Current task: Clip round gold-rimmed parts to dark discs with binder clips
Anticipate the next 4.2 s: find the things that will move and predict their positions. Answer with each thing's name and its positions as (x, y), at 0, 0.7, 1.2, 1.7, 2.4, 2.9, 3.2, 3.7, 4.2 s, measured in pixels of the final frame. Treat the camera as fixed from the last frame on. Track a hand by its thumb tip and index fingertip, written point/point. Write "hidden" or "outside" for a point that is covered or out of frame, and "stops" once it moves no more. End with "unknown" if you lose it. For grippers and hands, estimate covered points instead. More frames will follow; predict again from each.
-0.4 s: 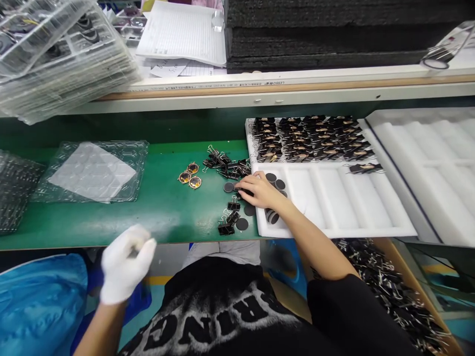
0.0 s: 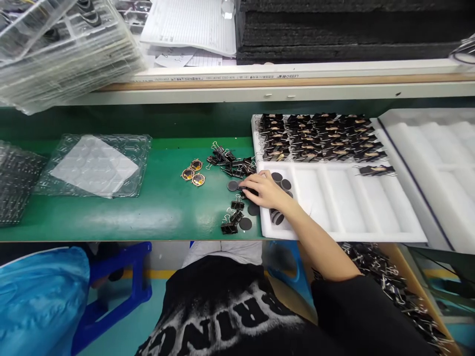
round gold-rimmed part: (196, 165) (196, 165) (196, 165) (196, 165) (196, 165) (202, 166) (201, 168) (206, 167) (206, 167)
dark round disc: (233, 186) (233, 186) (233, 186) (233, 186) (229, 194) (230, 200) (227, 194) (222, 188) (223, 188)
right hand: (245, 190)/(239, 188) (244, 190)/(239, 188) (244, 190)/(239, 188) (245, 191)/(239, 186) (228, 194)/(229, 192) (229, 204)/(228, 194) (227, 197)/(229, 192) (222, 193)/(222, 187) (223, 192)/(223, 185)

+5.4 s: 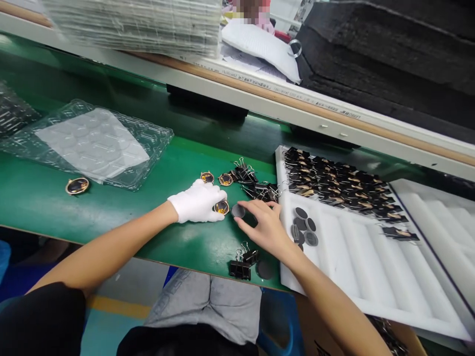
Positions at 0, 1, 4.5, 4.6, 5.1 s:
round gold-rimmed part: (221, 207) (237, 210) (271, 223) (268, 219) (274, 194)
dark round disc: (238, 211) (240, 209) (260, 222) (259, 220) (271, 196)
black binder clip: hidden hidden (229, 206) (232, 207) (246, 202)
left hand: (223, 214)/(220, 202) (240, 205)/(244, 206) (238, 217)/(229, 205) (241, 216)/(231, 206) (239, 211)/(220, 211)
right hand: (238, 216)/(237, 206) (239, 215)/(239, 203) (267, 233)/(257, 212) (264, 225)/(255, 209) (274, 196)/(272, 192)

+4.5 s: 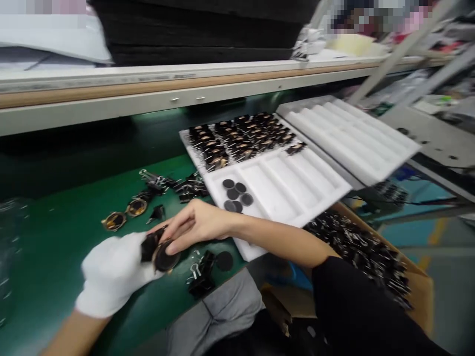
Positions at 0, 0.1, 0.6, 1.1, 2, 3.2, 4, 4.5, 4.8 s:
round gold-rimmed part: (166, 258) (165, 255) (171, 214) (175, 228) (174, 217) (170, 244) (178, 233) (191, 237) (194, 243)
dark round disc: (166, 257) (166, 254) (172, 213) (175, 227) (175, 217) (171, 244) (180, 233) (192, 238) (194, 245)
black binder clip: (151, 245) (154, 244) (161, 231) (175, 237) (183, 232) (182, 253) (193, 236) (199, 226) (203, 232)
black binder clip: (157, 213) (157, 213) (157, 213) (157, 213) (158, 217) (159, 230) (156, 239) (187, 255) (190, 258)
left hand: (169, 247)/(152, 243) (169, 246)/(153, 244) (158, 246)/(134, 267) (172, 255)/(146, 273) (146, 224)/(147, 230) (155, 237)/(146, 259) (160, 253)/(126, 276) (186, 271)/(153, 291) (189, 273)/(156, 291)
right hand: (176, 265)/(163, 244) (170, 258)/(162, 240) (169, 214)/(174, 205) (170, 230)/(170, 221) (166, 224)/(168, 214) (165, 247)/(162, 244) (175, 242)/(170, 236) (191, 255)/(188, 246) (195, 262)/(190, 253)

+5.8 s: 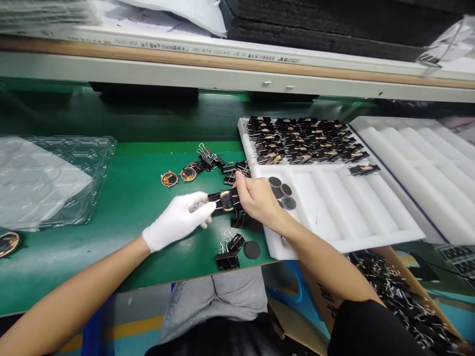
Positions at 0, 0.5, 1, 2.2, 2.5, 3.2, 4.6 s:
round gold-rimmed part: (226, 201) (228, 203) (232, 201) (370, 173) (369, 173) (372, 179) (372, 179)
round gold-rimmed part: (169, 179) (169, 179) (169, 179) (169, 179) (169, 179) hidden (225, 198)
dark round disc: (226, 201) (228, 204) (232, 202) (370, 174) (369, 175) (372, 181) (372, 181)
black binder clip: (237, 198) (239, 199) (249, 197) (383, 173) (381, 172) (380, 179) (380, 179)
black binder clip: (215, 202) (215, 204) (218, 205) (364, 175) (362, 175) (362, 181) (362, 181)
left hand: (216, 204)/(205, 215) (217, 210)/(206, 222) (215, 210)/(217, 200) (205, 190)/(206, 183) (208, 193)/(209, 185) (191, 184)/(179, 159) (236, 208)/(230, 170)
right hand: (234, 174)/(236, 197) (240, 176)/(235, 193) (240, 203)/(230, 194) (377, 175)/(377, 174) (377, 175)/(375, 175) (288, 188)/(283, 177) (225, 207)/(230, 187)

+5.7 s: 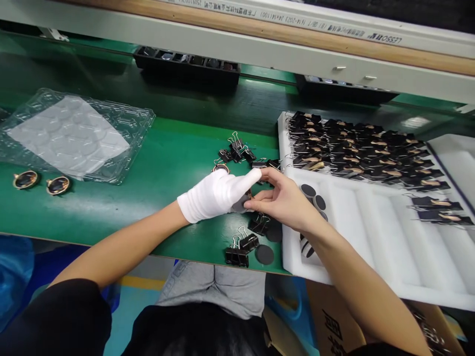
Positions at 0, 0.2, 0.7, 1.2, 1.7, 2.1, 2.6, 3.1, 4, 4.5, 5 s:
round gold-rimmed part: (243, 202) (244, 200) (257, 186) (265, 187) (254, 203) (257, 202) (259, 206) (269, 174) (273, 171) (284, 177) (258, 205)
dark round disc: (243, 202) (245, 200) (263, 186) (275, 187) (258, 202) (261, 203) (265, 208) (274, 173) (276, 170) (292, 177) (258, 209)
black binder clip: (224, 156) (224, 156) (238, 156) (242, 167) (244, 190) (247, 187) (250, 191) (252, 189) (264, 182) (289, 194) (284, 194)
black binder clip: hidden hidden hidden hidden hidden hidden hidden hidden hidden (242, 152) (248, 190)
left hand: (245, 193)/(259, 173) (253, 212)/(261, 177) (243, 165)/(231, 167) (235, 164)/(220, 184) (240, 201)/(218, 198) (247, 214)/(220, 201) (239, 203)/(219, 205) (238, 197)/(218, 205) (238, 188)/(223, 199) (241, 154)/(227, 159) (237, 205)/(219, 198)
right hand: (242, 206)/(251, 179) (245, 207)/(246, 187) (254, 190)/(254, 181) (263, 192)/(257, 183) (254, 210)/(250, 199) (257, 211)/(255, 197) (260, 214)/(253, 201) (270, 177)/(270, 172) (272, 175)/(270, 170) (271, 178)/(265, 169) (247, 214)/(243, 208)

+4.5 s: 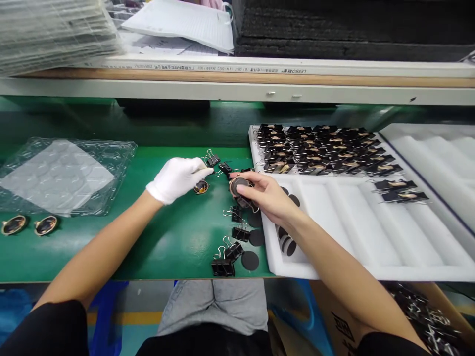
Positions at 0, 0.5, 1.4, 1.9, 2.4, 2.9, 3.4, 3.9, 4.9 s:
round gold-rimmed part: (239, 187) (230, 215) (238, 205) (234, 206) (231, 208) (428, 203) (407, 202) (410, 211) (410, 211)
round gold-rimmed part: (201, 186) (201, 186) (201, 186) (201, 186) (201, 186) (201, 186) (201, 186) (200, 187) (192, 207)
dark round disc: (240, 187) (230, 219) (238, 208) (234, 209) (231, 210) (427, 206) (407, 203) (410, 213) (410, 213)
dark round disc: hidden hidden hidden hidden hidden hidden hidden (280, 218) (203, 206)
black binder clip: (243, 201) (244, 202) (245, 203) (245, 206) (246, 208) (452, 205) (426, 202) (426, 212) (426, 212)
black binder clip: (209, 170) (224, 203) (228, 210) (224, 201) (219, 206) (408, 204) (391, 203) (395, 211) (395, 211)
left hand: (213, 171)/(203, 176) (214, 217)/(198, 213) (219, 221)/(204, 226) (213, 195)/(214, 213) (220, 213)/(222, 197) (211, 204)/(221, 188) (212, 196)/(217, 182) (210, 192)/(204, 178) (206, 212)/(203, 179)
right hand: (234, 189)/(233, 181) (220, 224)/(216, 219) (232, 211)/(228, 206) (234, 203)/(224, 204) (234, 213)/(226, 206) (437, 211)/(433, 203) (423, 206)/(416, 198) (279, 225)/(274, 212) (200, 208)/(206, 196)

